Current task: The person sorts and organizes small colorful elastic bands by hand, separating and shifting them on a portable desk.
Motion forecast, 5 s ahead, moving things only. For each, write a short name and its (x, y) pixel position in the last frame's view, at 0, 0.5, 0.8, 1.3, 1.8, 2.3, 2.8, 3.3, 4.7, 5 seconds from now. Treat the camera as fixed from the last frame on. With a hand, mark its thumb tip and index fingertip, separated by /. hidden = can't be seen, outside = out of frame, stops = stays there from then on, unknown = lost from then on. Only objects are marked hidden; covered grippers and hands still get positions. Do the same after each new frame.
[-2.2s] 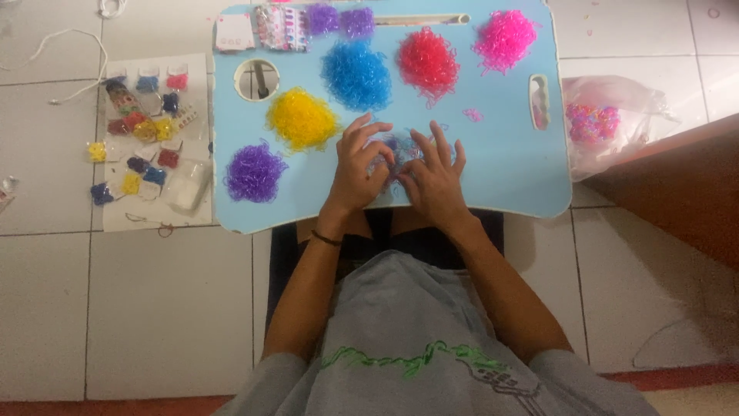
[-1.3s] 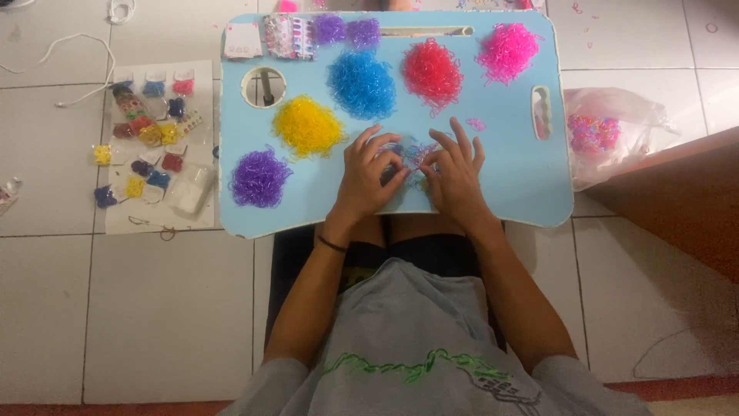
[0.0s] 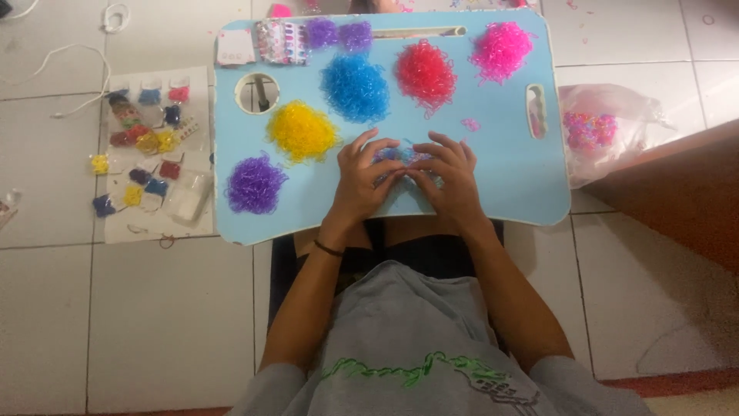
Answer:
left hand: (402, 169)/(405, 170) (401, 167)/(401, 168) (407, 171)/(404, 163) (392, 158)/(390, 159) (392, 164)/(394, 162) (393, 163)/(395, 161) (399, 165)/(399, 164) (393, 160)/(395, 159) stops
right hand: (410, 169)/(410, 168) (451, 142)/(451, 142) (438, 152)/(439, 151) (421, 168)/(421, 165) (405, 171)/(408, 168) (404, 171)/(409, 169) (404, 170)/(407, 167) (459, 134)/(463, 130) (456, 129)/(489, 80) (459, 98)/(500, 45)

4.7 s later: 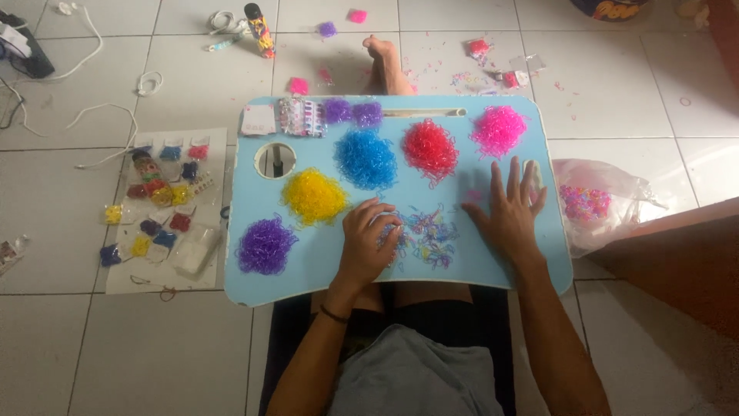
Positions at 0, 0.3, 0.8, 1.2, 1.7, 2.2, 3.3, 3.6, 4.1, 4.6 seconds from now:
left hand: (397, 227)/(398, 224) (398, 227)/(399, 224) (388, 226)/(394, 222) (385, 223)/(390, 216) (411, 238)/(412, 234) (405, 234)/(403, 237) (411, 227)/(408, 228) (410, 229)/(407, 228) (415, 230)/(417, 228) (415, 227)/(416, 227)
right hand: (460, 202)/(490, 160) (462, 174)/(499, 131) (479, 147)/(521, 109) (419, 276)/(441, 210) (419, 252)/(425, 224) (417, 243)/(418, 232) (447, 210)/(447, 196) (423, 230)/(426, 226) stops

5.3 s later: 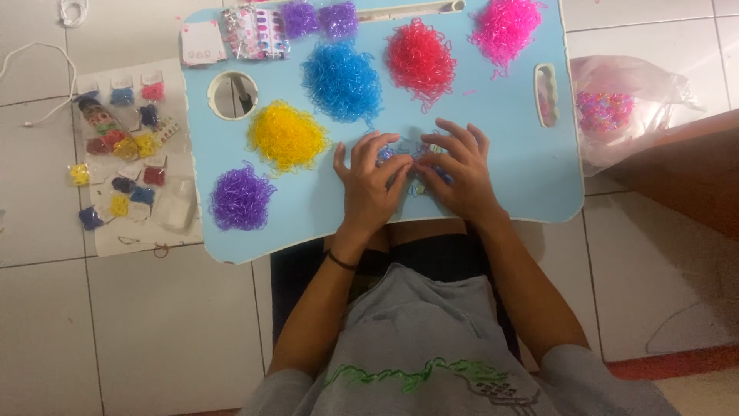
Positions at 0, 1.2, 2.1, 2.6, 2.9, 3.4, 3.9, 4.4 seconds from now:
pile of mixed-color elastic bands: (412, 164) (417, 171) (385, 174) (382, 174) (384, 175) (383, 179) stops
left hand: (409, 164)/(413, 162) (388, 159)/(395, 147) (366, 152)/(368, 137) (368, 154)/(370, 140) (368, 155)/(370, 140) (368, 157)/(370, 141) (370, 157)/(373, 143) (365, 156)/(367, 142)
right hand: (418, 168)/(418, 164) (455, 136)/(469, 103) (406, 179)/(403, 153) (411, 181)/(412, 174) (412, 180)/(412, 175) (412, 181)/(410, 176) (407, 196)/(405, 164) (411, 210)/(419, 158)

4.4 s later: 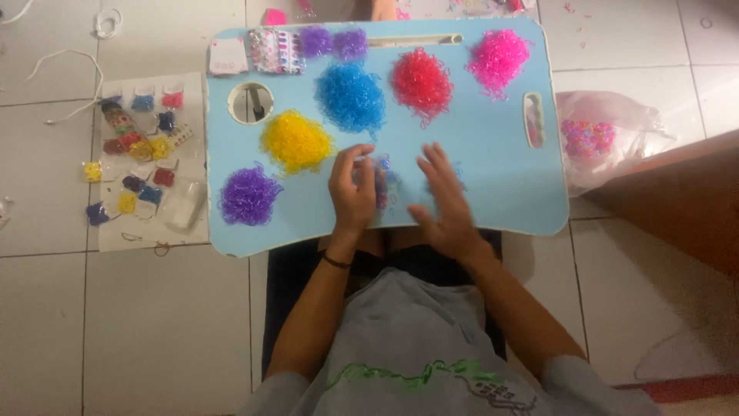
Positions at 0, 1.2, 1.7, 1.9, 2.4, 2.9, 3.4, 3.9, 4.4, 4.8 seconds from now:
small clump of mixed-color elastic bands: (455, 177) (483, 180) (477, 184) stops
left hand: (367, 159)/(370, 147) (357, 158)/(360, 145) (299, 168)/(319, 169) (300, 167)/(319, 172) (331, 165)/(342, 167) (388, 187)/(384, 155) (380, 184)/(378, 167) (365, 182)/(375, 170) (375, 187)/(386, 180) (375, 187)/(385, 182)
right hand: (407, 207)/(416, 159) (440, 174)/(447, 133) (344, 219)/(366, 148) (343, 208)/(338, 170) (389, 173)/(386, 164) (407, 174)/(400, 154) (395, 187)/(394, 169) (401, 183)/(399, 167) (393, 186)/(391, 177) (394, 189)/(391, 174)

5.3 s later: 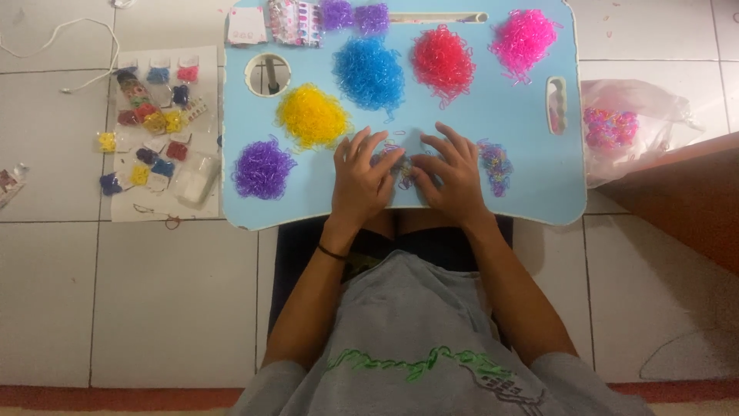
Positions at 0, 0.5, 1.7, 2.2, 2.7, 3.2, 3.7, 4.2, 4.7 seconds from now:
left hand: (389, 166)/(402, 154) (386, 166)/(400, 153) (390, 166)/(401, 156) (388, 165)/(396, 156) (401, 170)/(413, 158) (403, 171)/(412, 154) (410, 173)/(422, 147) (405, 171)/(409, 162) (409, 173)/(415, 160)
right hand: (414, 170)/(411, 161) (406, 173)/(402, 159) (418, 161)/(416, 152) (416, 160)/(413, 142) (431, 158)/(420, 150) (445, 157)/(431, 148) (437, 161)/(426, 149) (427, 161)/(413, 146) (439, 159)/(429, 152)

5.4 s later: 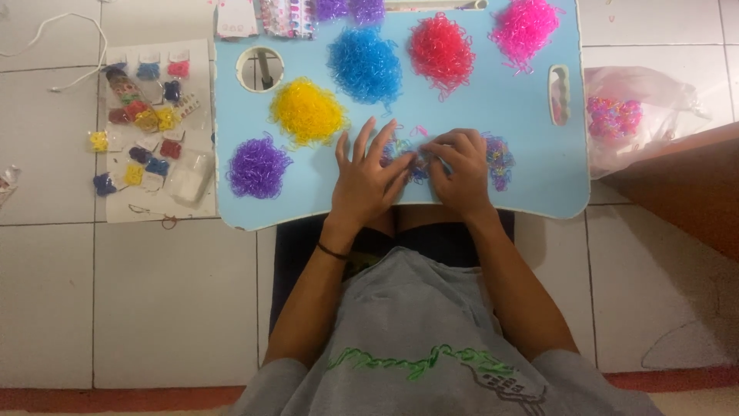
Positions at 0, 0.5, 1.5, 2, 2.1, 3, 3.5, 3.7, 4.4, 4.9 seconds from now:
left hand: (407, 170)/(415, 155) (406, 169)/(414, 154) (404, 167)/(411, 148) (401, 166)/(405, 148) (402, 167)/(408, 151) (404, 166)/(405, 137) (400, 166)/(406, 146) (395, 166)/(404, 153) (393, 172)/(406, 164) (394, 171)/(408, 160)
right hand: (433, 151)/(422, 149) (433, 152)/(421, 155) (429, 154)/(419, 149) (426, 157)/(416, 152) (424, 156)/(417, 151) (412, 162)/(409, 153) (423, 159)/(420, 152) stops

